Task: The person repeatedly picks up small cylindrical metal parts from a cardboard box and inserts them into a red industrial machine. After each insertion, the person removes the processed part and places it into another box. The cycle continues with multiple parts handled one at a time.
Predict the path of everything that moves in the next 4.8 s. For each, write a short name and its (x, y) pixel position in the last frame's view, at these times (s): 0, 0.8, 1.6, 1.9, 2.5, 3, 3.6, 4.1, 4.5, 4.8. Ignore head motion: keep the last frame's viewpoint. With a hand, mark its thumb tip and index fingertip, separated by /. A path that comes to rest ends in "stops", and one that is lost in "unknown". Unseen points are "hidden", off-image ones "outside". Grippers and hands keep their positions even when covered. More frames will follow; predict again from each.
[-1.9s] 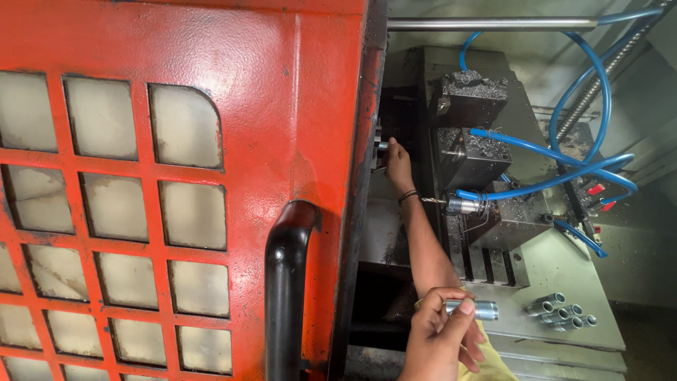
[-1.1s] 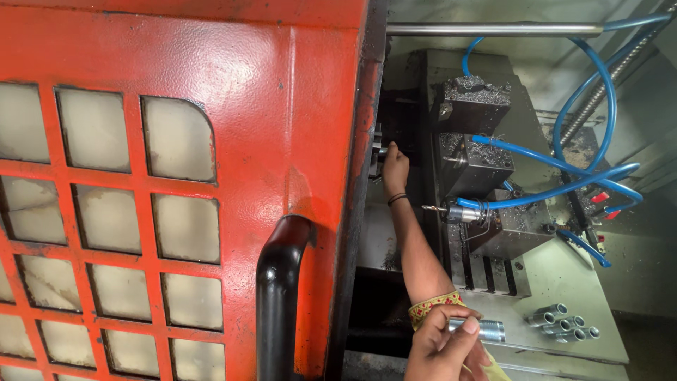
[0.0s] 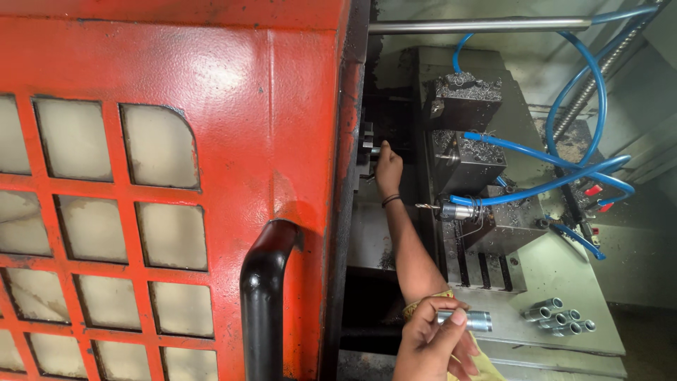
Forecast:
left hand: (458, 316)/(460, 313) (456, 309)/(458, 309) (452, 307)/(455, 307) (452, 305)/(455, 305) (457, 308)/(459, 309) (456, 305)/(459, 304) (462, 311)/(465, 309) (454, 305)/(457, 302) (455, 305)/(456, 300) (455, 312)/(457, 309)
right hand: (386, 134)/(381, 160) (384, 149)/(379, 145) (383, 146)/(379, 140) (384, 140)/(380, 137) (385, 137)/(378, 141) (382, 133)/(374, 148) (380, 134)/(373, 149) (384, 128)/(379, 156) (383, 131)/(379, 152) (383, 137)/(378, 156)

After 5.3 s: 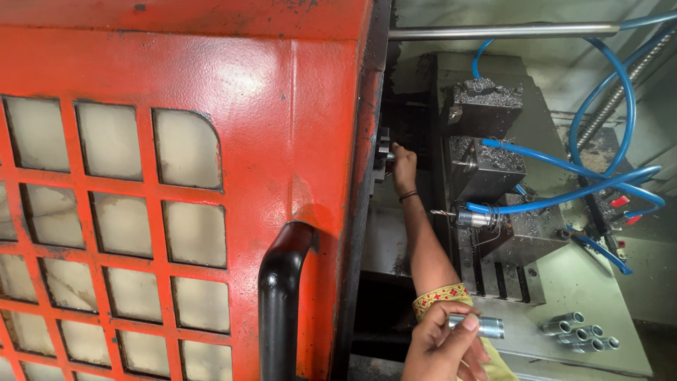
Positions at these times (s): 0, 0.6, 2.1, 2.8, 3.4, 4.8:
small silver metal sleeve: (389, 157) (389, 156) (391, 157) (391, 155) (424, 189) (424, 189)
right hand: (394, 136)/(386, 153) (394, 136)/(387, 155) (398, 142)/(391, 164) (399, 140)/(390, 160) outside outside

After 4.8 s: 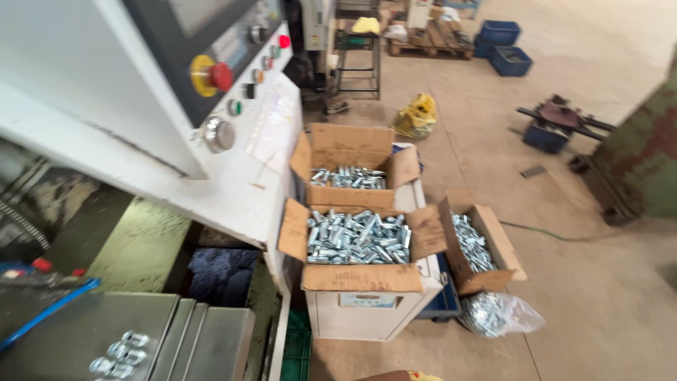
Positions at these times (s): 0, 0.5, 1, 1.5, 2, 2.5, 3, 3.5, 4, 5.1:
right hand: (275, 375)/(246, 364) outside outside outside outside outside outside outside outside outside

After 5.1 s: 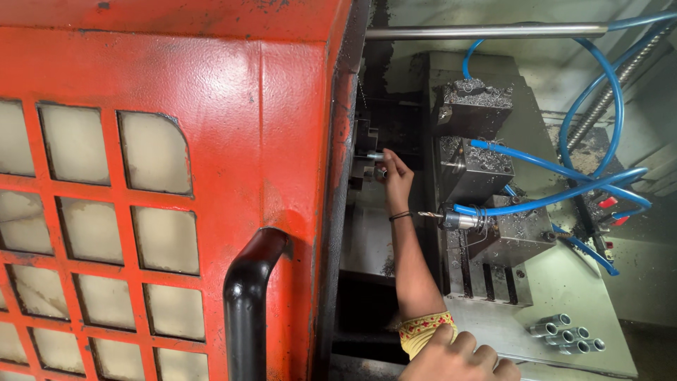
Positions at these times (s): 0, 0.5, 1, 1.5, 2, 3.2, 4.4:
small silver metal sleeve: (380, 173) (381, 172) (377, 173) (382, 268) outside hidden hidden
left hand: outside/(494, 358) (497, 380)/(499, 362) (502, 379)/(499, 362) outside/(512, 349) outside outside outside
right hand: (388, 155)/(384, 151) (387, 156)/(385, 148) (386, 154)/(386, 145) (392, 238)/(392, 223) outside outside outside

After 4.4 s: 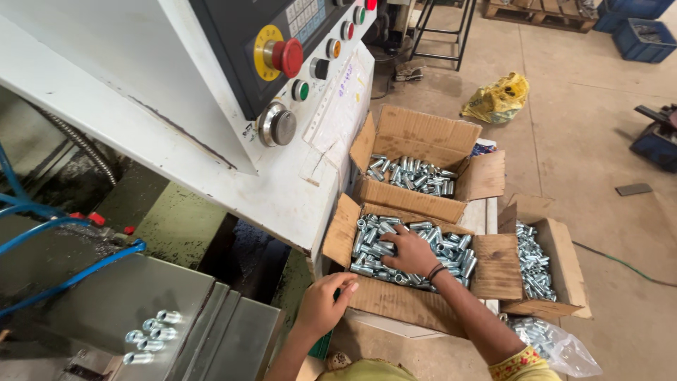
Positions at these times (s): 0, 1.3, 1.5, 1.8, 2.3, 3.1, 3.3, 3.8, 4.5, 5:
handful of silver metal sleeves: hidden (389, 247) (390, 248) (397, 243) (399, 252) outside outside outside outside outside
left hand: (355, 285)/(354, 277) (381, 229)/(409, 225) (377, 232)/(406, 226) (382, 230)/(408, 229) (386, 232)/(394, 236) outside outside outside outside outside
right hand: (385, 260)/(382, 239) (383, 253)/(386, 233) (385, 254)/(387, 239) (392, 254)/(398, 239) (415, 244)/(418, 226) (117, 376)/(97, 380) outside outside outside outside

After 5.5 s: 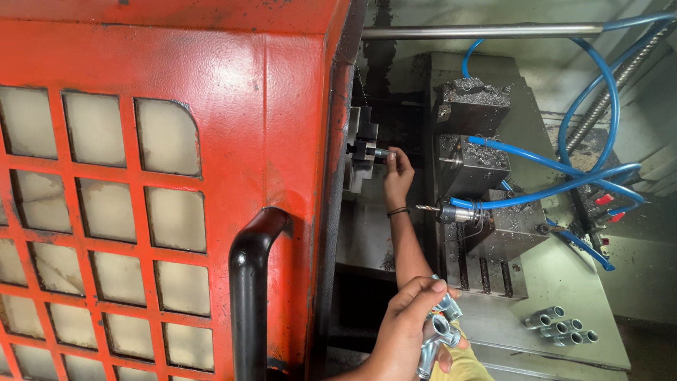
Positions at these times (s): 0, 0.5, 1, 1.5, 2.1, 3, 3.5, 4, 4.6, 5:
handful of silver metal sleeves: (439, 329) (441, 332) (443, 335) (440, 334) (452, 332) (399, 315) (399, 311) (463, 357) (457, 350) (462, 366)
left hand: (437, 286)/(450, 295) (438, 288)/(453, 298) (442, 295)/(453, 301) (440, 296)/(446, 300) (448, 301)/(455, 303) (404, 277)/(419, 290) (406, 279)/(422, 295) (474, 316)/(483, 338) (462, 299)/(478, 321) (487, 328)/(492, 335)
right hand: (390, 150)/(388, 145) (387, 149)/(384, 147) (386, 151)/(384, 153) (383, 150)/(382, 156) (383, 145)/(383, 164) outside outside outside outside outside

